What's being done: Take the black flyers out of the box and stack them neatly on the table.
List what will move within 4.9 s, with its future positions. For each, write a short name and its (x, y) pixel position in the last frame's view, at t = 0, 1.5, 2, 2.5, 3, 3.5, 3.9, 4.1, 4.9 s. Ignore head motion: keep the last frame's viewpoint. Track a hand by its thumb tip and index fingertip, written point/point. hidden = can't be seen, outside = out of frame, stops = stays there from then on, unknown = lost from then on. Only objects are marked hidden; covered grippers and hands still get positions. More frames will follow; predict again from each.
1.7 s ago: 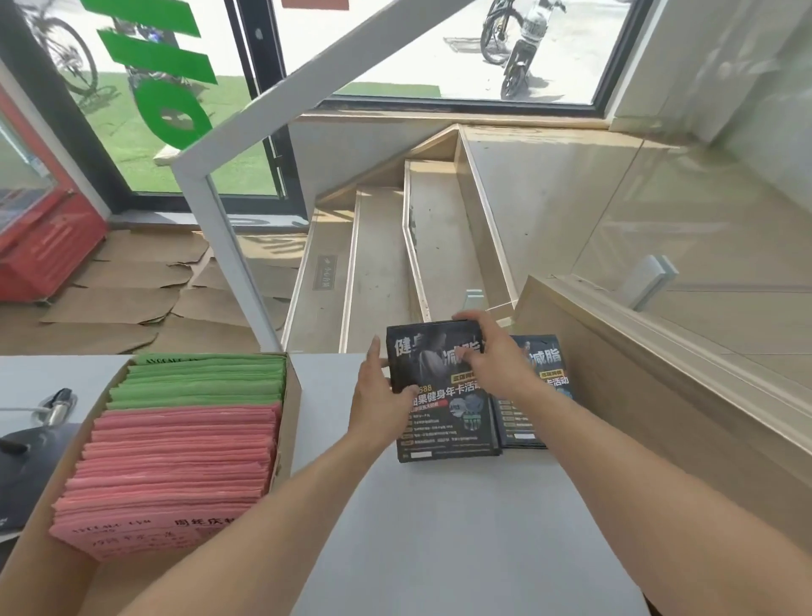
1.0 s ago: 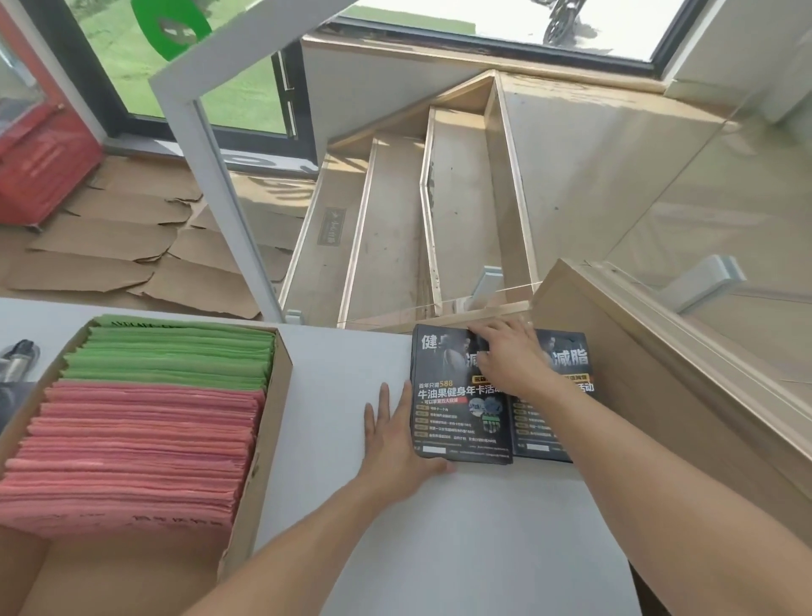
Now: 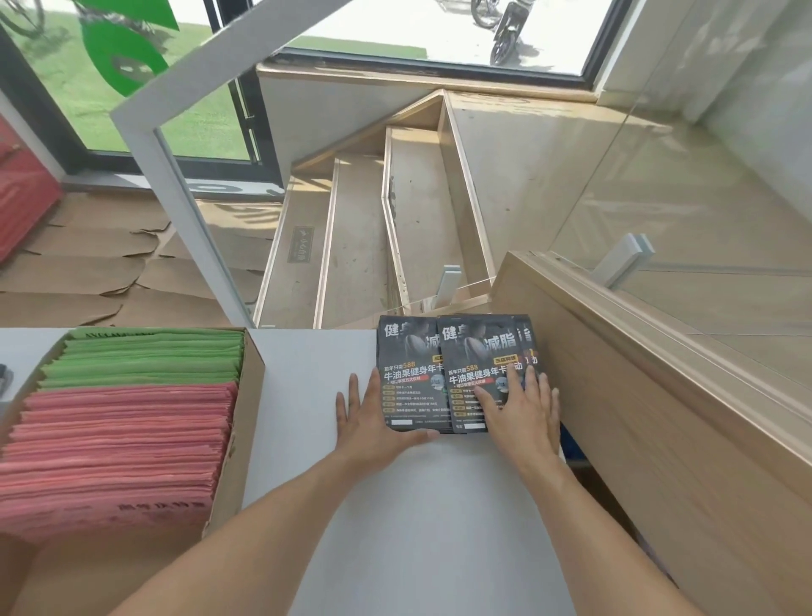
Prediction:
stack of black flyers: (414, 373) (423, 372) (425, 374) (424, 373) (426, 373) (428, 371) (418, 371) (418, 371) (436, 368)
stack of black flyers: (485, 371) (504, 369) (504, 369) (504, 369) (507, 375) (511, 376) (516, 372) (515, 373) (509, 377)
left hand: (437, 428)/(378, 365) (422, 426)/(374, 363) (440, 428)/(377, 361) (443, 428)/(359, 355) (446, 429)/(407, 347) (452, 438)/(421, 353) (486, 432)/(490, 358) (489, 430)/(494, 364) (455, 340)/(400, 301)
right hand: (478, 383)/(515, 360) (442, 335)/(429, 304) (434, 331)/(426, 312) (435, 330)/(425, 307) (453, 325)/(463, 308) (470, 315)/(473, 304) (478, 311)/(484, 321) (478, 309)/(487, 322) (469, 305)/(466, 310)

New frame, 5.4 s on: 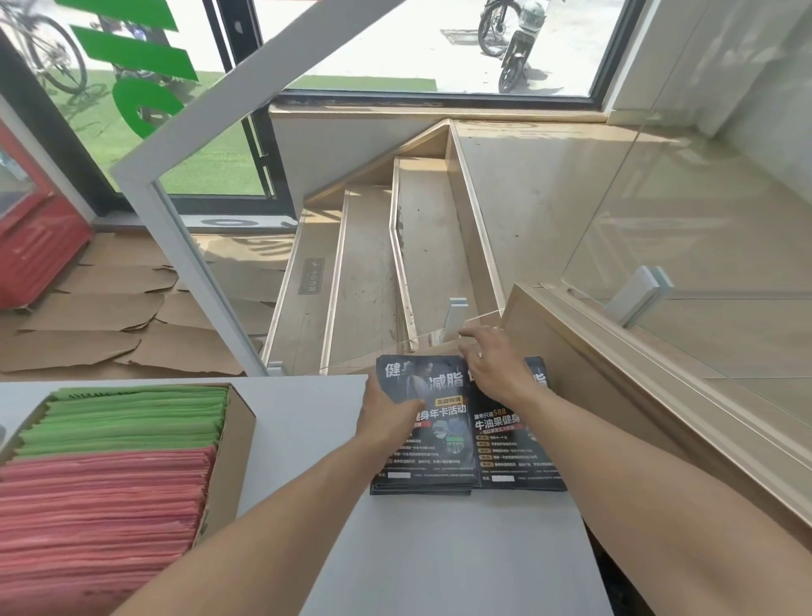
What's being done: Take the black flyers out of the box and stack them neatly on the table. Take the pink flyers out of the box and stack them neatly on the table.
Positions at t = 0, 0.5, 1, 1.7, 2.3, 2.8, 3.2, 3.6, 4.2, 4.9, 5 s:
bunch of pink anniversary flyers: (72, 597) (72, 597) (72, 597) (72, 597) (121, 589) (105, 586) (100, 605) (94, 611) outside outside outside
left hand: (423, 403)/(380, 371) (433, 418)/(392, 381) (433, 497)/(404, 397) (420, 498)/(422, 427) outside outside outside outside/(19, 591) outside/(17, 594) outside outside
right hand: (465, 343)/(463, 330) (501, 374)/(536, 357) (482, 427)/(469, 409) (487, 482)/(473, 431) outside/(97, 597) outside/(99, 601) outside/(100, 615) outside/(87, 603) outside outside outside

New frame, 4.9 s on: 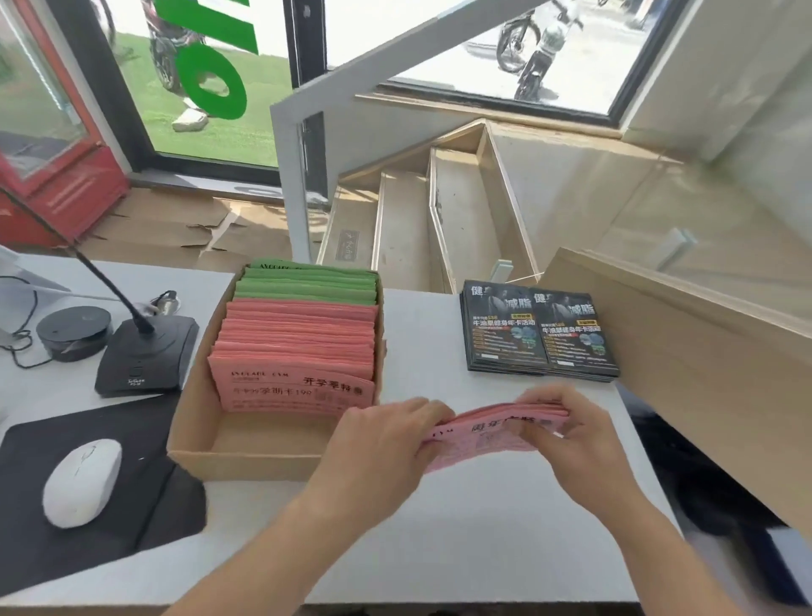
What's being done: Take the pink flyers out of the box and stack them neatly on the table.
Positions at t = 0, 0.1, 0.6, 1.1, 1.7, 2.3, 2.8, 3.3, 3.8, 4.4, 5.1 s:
bunch of pink anniversary flyers: (488, 433) (519, 447) (510, 453) (518, 440) (559, 422) (563, 409) (568, 402) (563, 399) stops
left hand: (442, 436)/(449, 417) (469, 444)/(491, 419) (479, 454)/(462, 396) (476, 444)/(467, 390) (516, 410)/(509, 357) (529, 435)/(508, 373) (532, 423)/(510, 364) (510, 424)/(517, 393) (278, 387)/(270, 355) (274, 388)/(266, 357) (255, 376)/(245, 357)
right hand: (510, 426)/(520, 405) (545, 441)/(553, 422) (570, 453)/(560, 433) (562, 450)/(560, 436) (610, 413)/(596, 391) (612, 451)/(613, 416) (608, 432)/(603, 399) (575, 415)/(566, 381) (357, 397)/(334, 371) (353, 399)/(328, 381) (384, 370)/(345, 350)

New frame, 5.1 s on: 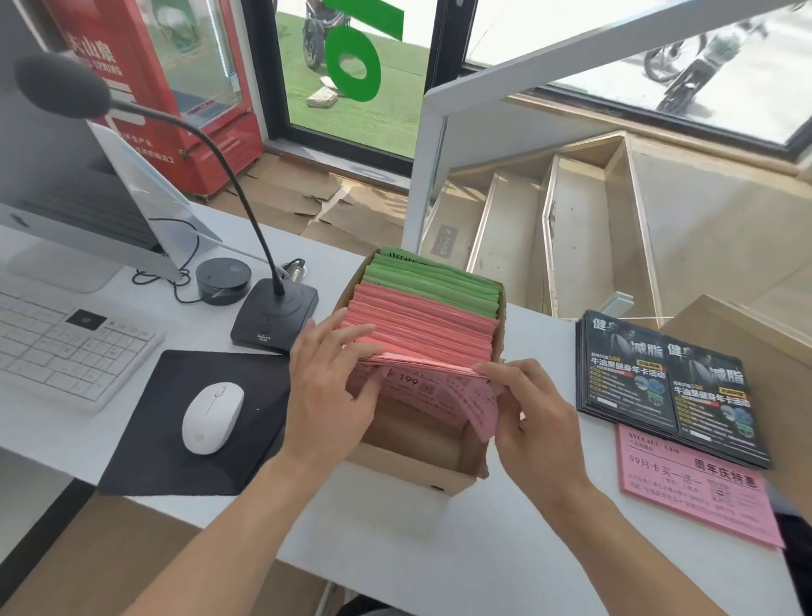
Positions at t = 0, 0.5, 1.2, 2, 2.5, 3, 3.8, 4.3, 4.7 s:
bunch of pink semester-card flyers: (425, 381) (677, 467) (679, 546) (674, 487) (668, 485) (670, 480) (691, 479) (697, 483) (697, 483)
bunch of pink season-card flyers: hidden (404, 377) (404, 377) (404, 377) (404, 377) (404, 377) (404, 377) (421, 382) (417, 383)
left hand: (381, 368)/(379, 348) (613, 444)/(662, 381) (648, 527)/(678, 471) (638, 457)/(626, 389) (637, 495)/(629, 418) (652, 489)/(639, 421) (618, 466)/(622, 417) (399, 373)/(396, 317) (390, 378)/(388, 320)
right hand: (513, 397)/(480, 367) (772, 501)/(763, 465) (783, 598)/(785, 556) (775, 506)/(790, 466) (733, 535)/(726, 486) (739, 531)/(725, 479) (654, 490)/(663, 461) (461, 393)/(446, 363) (462, 398)/(445, 381)

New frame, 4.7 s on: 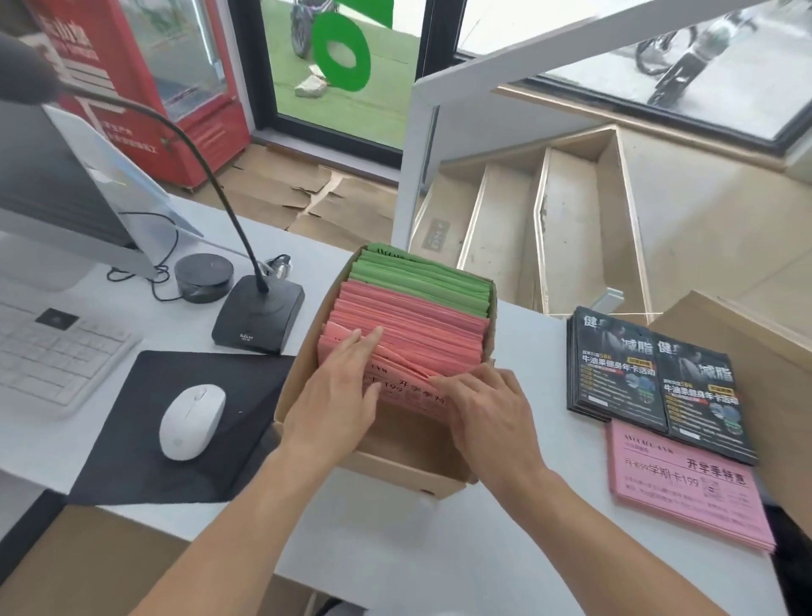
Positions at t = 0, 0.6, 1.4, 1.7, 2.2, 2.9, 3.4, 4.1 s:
bunch of pink season-card flyers: (406, 385) (406, 389) (405, 398) (403, 394) (438, 378) (753, 590) (729, 566) (708, 490)
left hand: (378, 380)/(376, 320) (368, 376)/(369, 323) (374, 381)/(376, 332) (368, 379)/(373, 326) (390, 367)/(372, 297) (683, 564)/(690, 550) (625, 525)/(624, 463) (636, 525)/(628, 428)
right hand: (452, 400)/(434, 383) (446, 397)/(427, 371) (446, 402)/(427, 373) (440, 407)/(422, 376) (496, 379)/(492, 337) (781, 611)/(784, 581) (772, 593)/outside (745, 549)/(729, 501)

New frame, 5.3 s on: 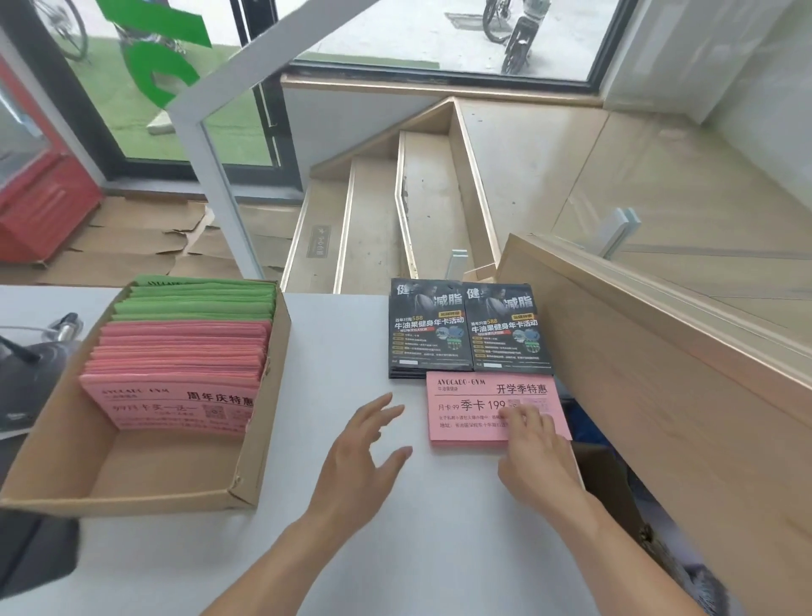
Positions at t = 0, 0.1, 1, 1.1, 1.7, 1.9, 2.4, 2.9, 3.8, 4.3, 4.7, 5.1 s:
bunch of pink anniversary flyers: (171, 406) (171, 406) (166, 415) (160, 417) (158, 424) (156, 424) (126, 410) (362, 422) (494, 480) (492, 417) (495, 415) (497, 409)
left hand: (406, 448)/(402, 406) (371, 440)/(373, 409) (131, 418)/(126, 369) (120, 417)/(125, 378) (119, 417)/(122, 404) (113, 421)/(122, 409) (98, 409)/(76, 376) (305, 436)/(299, 426) (422, 466)/(411, 418) (442, 412)/(408, 365) (450, 435)/(429, 366) (457, 429)/(430, 363)
right hand: (516, 450)/(504, 406) (514, 443)/(502, 405) (241, 428)/(209, 401) (237, 426)/(197, 408) (220, 416)/(198, 397) (223, 417)/(189, 385) (210, 399)/(173, 367) (435, 424)/(419, 376) (551, 488)/(565, 445) (550, 418)/(563, 371) (545, 446)/(539, 426) (553, 426)/(543, 409)

